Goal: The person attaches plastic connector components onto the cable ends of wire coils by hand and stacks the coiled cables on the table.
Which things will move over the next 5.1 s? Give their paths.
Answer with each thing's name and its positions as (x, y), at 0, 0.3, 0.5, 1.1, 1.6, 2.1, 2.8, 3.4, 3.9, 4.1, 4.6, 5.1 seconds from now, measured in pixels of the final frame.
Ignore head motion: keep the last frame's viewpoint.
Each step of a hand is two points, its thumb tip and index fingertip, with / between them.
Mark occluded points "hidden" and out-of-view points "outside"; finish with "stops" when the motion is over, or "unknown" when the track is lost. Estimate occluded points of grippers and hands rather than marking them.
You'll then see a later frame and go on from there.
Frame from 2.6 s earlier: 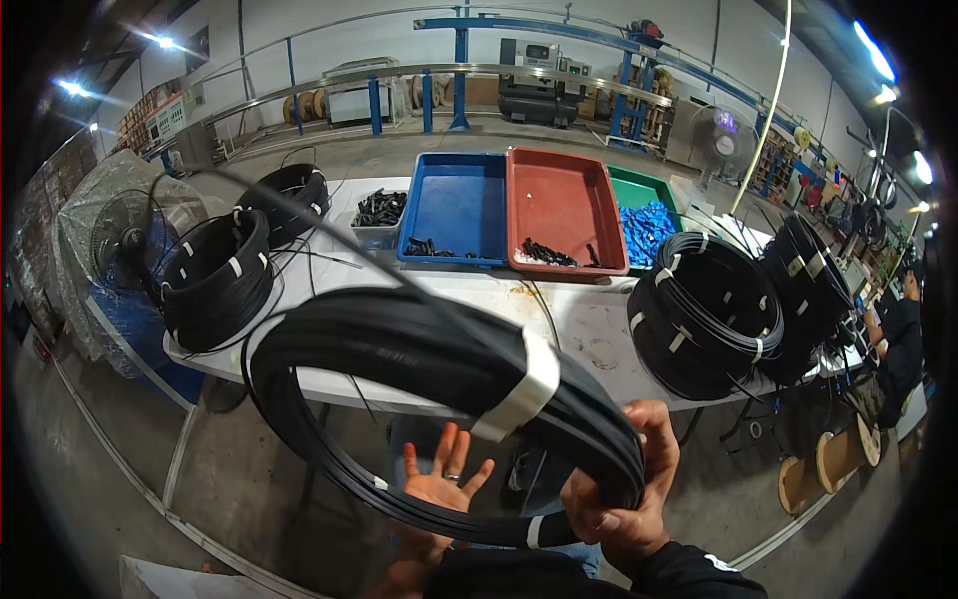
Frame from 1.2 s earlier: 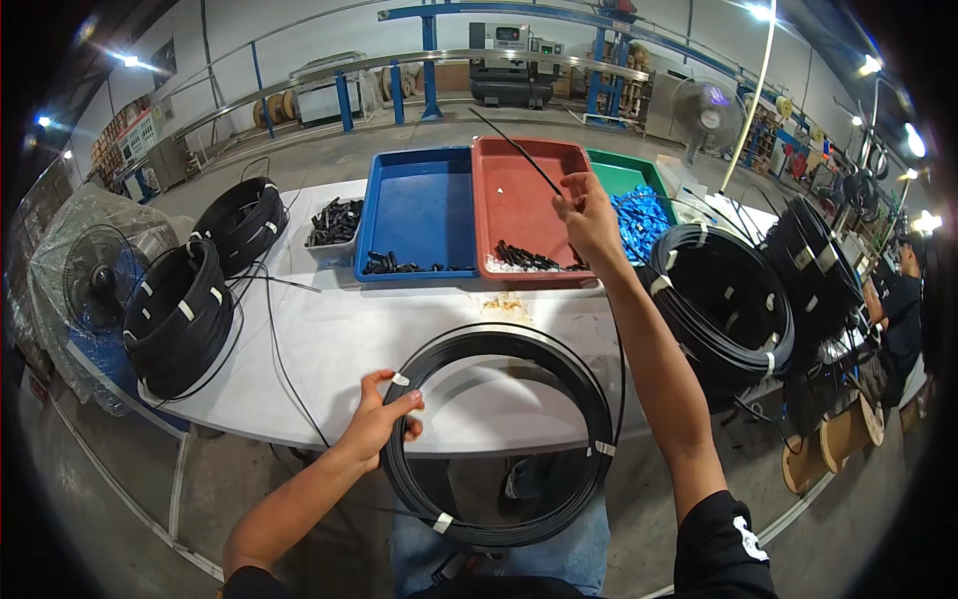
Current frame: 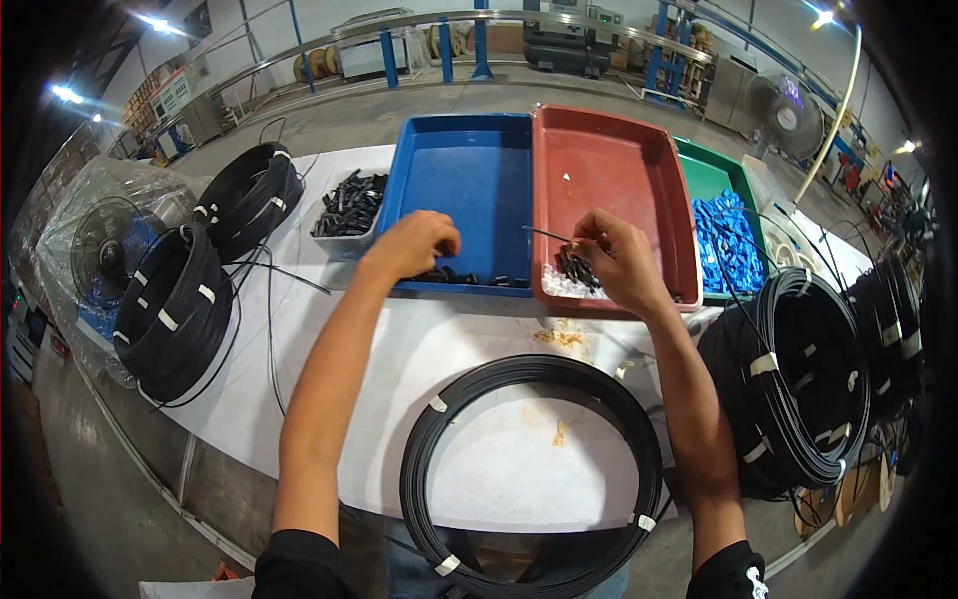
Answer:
small black plastic piece: hidden (432, 237) (430, 220) (524, 203) hidden hidden hidden hidden hidden hidden hidden hidden
small black connector cap: hidden hidden hidden hidden hidden hidden hidden (468, 233) (522, 232) (528, 233) (552, 266) hidden
left hand: (444, 257)/(449, 251) (430, 244)/(434, 235) (436, 227)/(442, 212) (518, 204)/(505, 158) (438, 234)/(461, 223) (440, 271)/(456, 265) (443, 271)/(450, 265) (459, 241)/(461, 233) (518, 245)/(508, 225) (524, 249)/(515, 227) (534, 273)/(546, 252) (537, 242)/(559, 229)
right hand: (575, 242)/(581, 239) (588, 246)/(594, 245) (584, 248)/(585, 242) (597, 233)/(599, 217) (589, 233)/(589, 219) (586, 244)/(582, 231) (578, 252)/(574, 242) (577, 255)/(575, 245) (576, 250)/(566, 232) (579, 252)/(569, 234) (546, 280)/(552, 253) (632, 206)/(638, 181)

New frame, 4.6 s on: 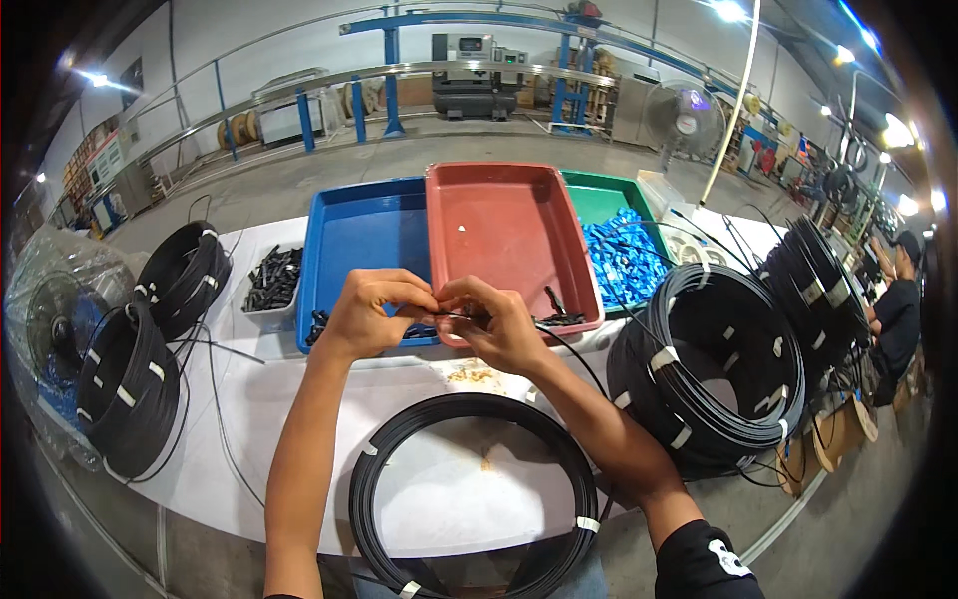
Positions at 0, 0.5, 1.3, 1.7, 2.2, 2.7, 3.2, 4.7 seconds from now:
black connector body: hidden hidden hidden hidden (463, 256) (435, 265) (467, 273) (472, 279)
left hand: (431, 322)/(437, 302) (436, 294)/(454, 279) (474, 295)/(479, 289) (523, 309)/(532, 304) (468, 260)/(461, 251) (423, 267)/(418, 256) (458, 285)/(463, 263) (466, 296)/(469, 245)
right hand: (444, 326)/(445, 302) (512, 246)/(513, 223) (526, 240)/(528, 221) (534, 238)/(538, 223) (528, 238)/(529, 222) (489, 265)/(480, 252) (479, 275)/(477, 263) (479, 285)/(478, 271)

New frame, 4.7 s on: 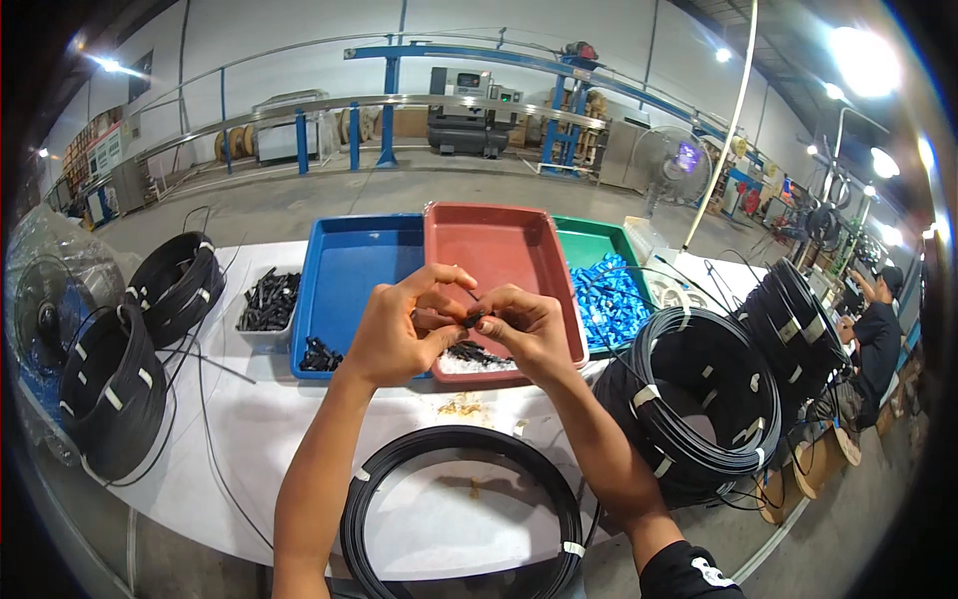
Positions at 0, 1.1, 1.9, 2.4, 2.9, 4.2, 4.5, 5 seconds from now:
black connector body: (470, 317) (468, 312) (429, 312) (444, 319) (450, 312) stops
left hand: (464, 333)/(470, 286) (456, 326)/(459, 280) (420, 321)/(426, 304) (429, 327)/(443, 308) (453, 321)/(458, 304) (447, 305)/(459, 307) stops

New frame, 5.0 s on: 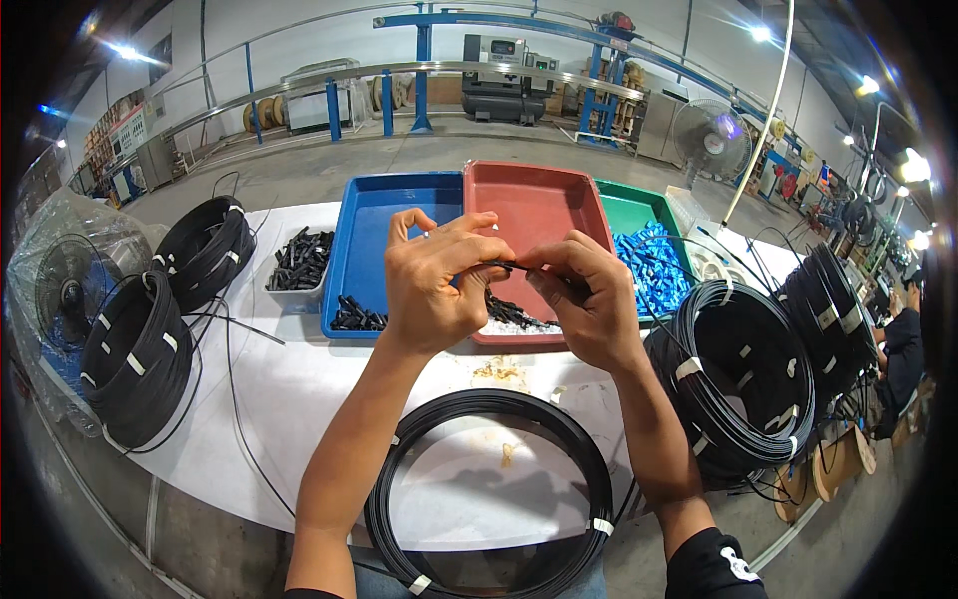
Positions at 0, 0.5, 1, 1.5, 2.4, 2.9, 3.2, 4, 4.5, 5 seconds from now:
small black connector cap: hidden hidden (551, 264) (535, 270) (520, 270) (526, 276) (530, 273) (542, 264) (533, 279) (537, 280)
black connector body: (498, 265) (495, 266) (476, 245) (517, 270) (505, 268) (517, 278) (519, 274) (524, 263) (524, 279) (529, 279)
left hand: (491, 264)/(505, 256) (475, 263)/(499, 260) (475, 241)/(483, 241) (506, 267)/(495, 267) (482, 260)/(506, 264) (510, 271)/(525, 252) (521, 276)/(540, 266) (508, 267)/(507, 259) (486, 271)/(503, 278) (495, 282)/(510, 287)
right hand: (535, 281)/(524, 261) (530, 278)/(521, 262) (546, 280)/(549, 250) (539, 274)/(546, 268) (530, 277)/(530, 265) (546, 285)/(540, 275) (546, 285)/(540, 268) (545, 268)/(551, 255) (531, 282)/(530, 270) (537, 280)/(537, 267)

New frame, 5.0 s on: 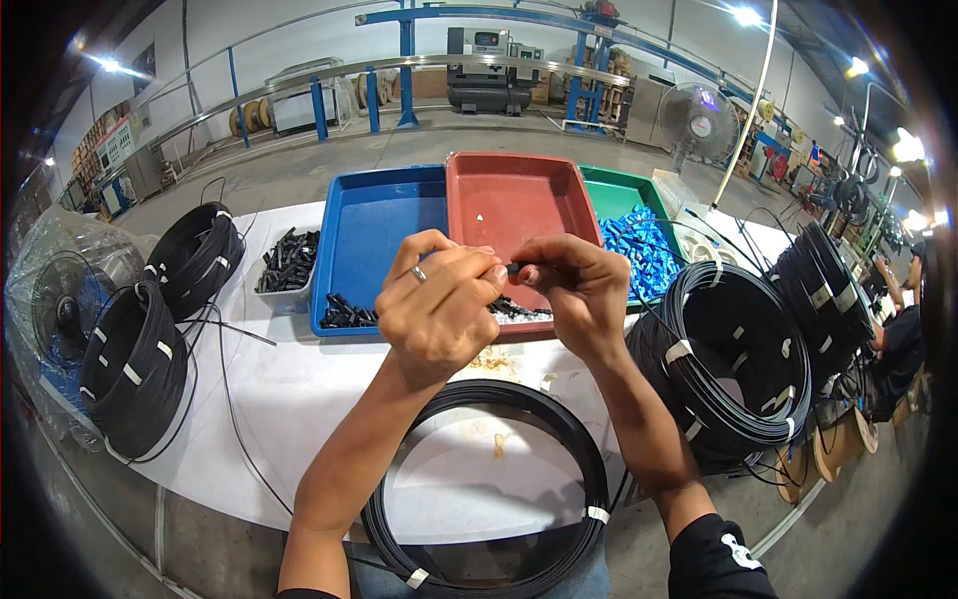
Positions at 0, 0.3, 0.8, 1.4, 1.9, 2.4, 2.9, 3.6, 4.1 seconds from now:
small black connector cap: (518, 268) (523, 252) (524, 263) (520, 261) (520, 260) (519, 258) (518, 257) (506, 253) (556, 224)
black connector body: (509, 268) (502, 252) (506, 262) (506, 260) (511, 266) (508, 273) (495, 254) (488, 248) (537, 211)
left hand: (474, 272)/(489, 276) (460, 255)/(479, 253) (468, 259)/(482, 262) (471, 256)/(482, 267) (484, 275)/(490, 275) (500, 276)/(492, 281) (470, 266)/(492, 223) (445, 280)/(462, 264) (507, 304)/(518, 305)
right hand: (518, 269)/(516, 255) (516, 260)/(519, 246) (528, 263)/(526, 251) (522, 266)/(521, 250) (517, 271)/(516, 260) (513, 268)/(515, 268) (515, 262)/(519, 250) (521, 258)/(505, 245) (555, 235)/(547, 207)

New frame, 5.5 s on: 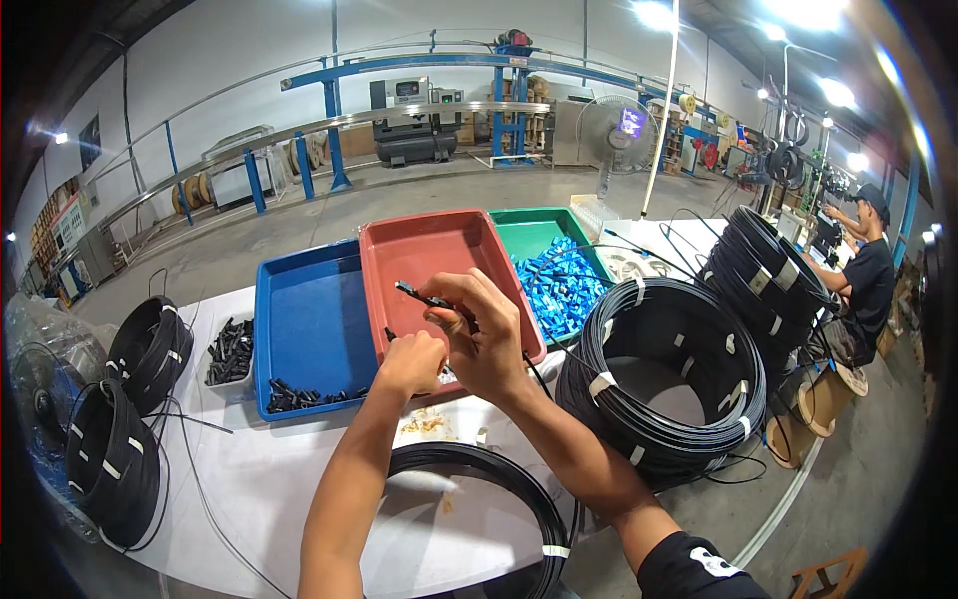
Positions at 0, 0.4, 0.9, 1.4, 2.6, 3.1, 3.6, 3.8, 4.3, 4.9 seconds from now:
coil of black cable: (446, 532) (450, 532) (431, 535) (422, 538) (419, 539) (422, 539) (438, 537) (444, 535) (443, 541) (452, 530)
small black connector cap: (431, 301) (428, 300) (420, 325) (418, 333) (420, 334) hidden hidden hidden hidden hidden
black connector body: (410, 291) (409, 289) (397, 320) (395, 329) (389, 327) (383, 332) (385, 336) (385, 347) hidden hidden
tiny white plastic clip: hidden hidden (355, 319) (373, 328) (384, 325) (378, 330) hidden hidden hidden hidden
left hand: (429, 370)/(435, 367) (411, 330)/(414, 326) (359, 324)/(345, 309) (372, 334)/(363, 325) (370, 327)/(362, 320) (359, 315)/(362, 329) (366, 324)/(369, 337) (362, 348)/(367, 319) (502, 299)/(516, 296) (524, 282)/(530, 281)
right hand: (433, 306)/(430, 287) (432, 307)/(428, 289) (448, 335)/(411, 314) (457, 344)/(406, 324) (459, 342)/(404, 321) (415, 348)/(397, 337) (406, 357)/(395, 338) (407, 367)/(390, 347) (396, 429)/(374, 409) (384, 414)/(376, 401)

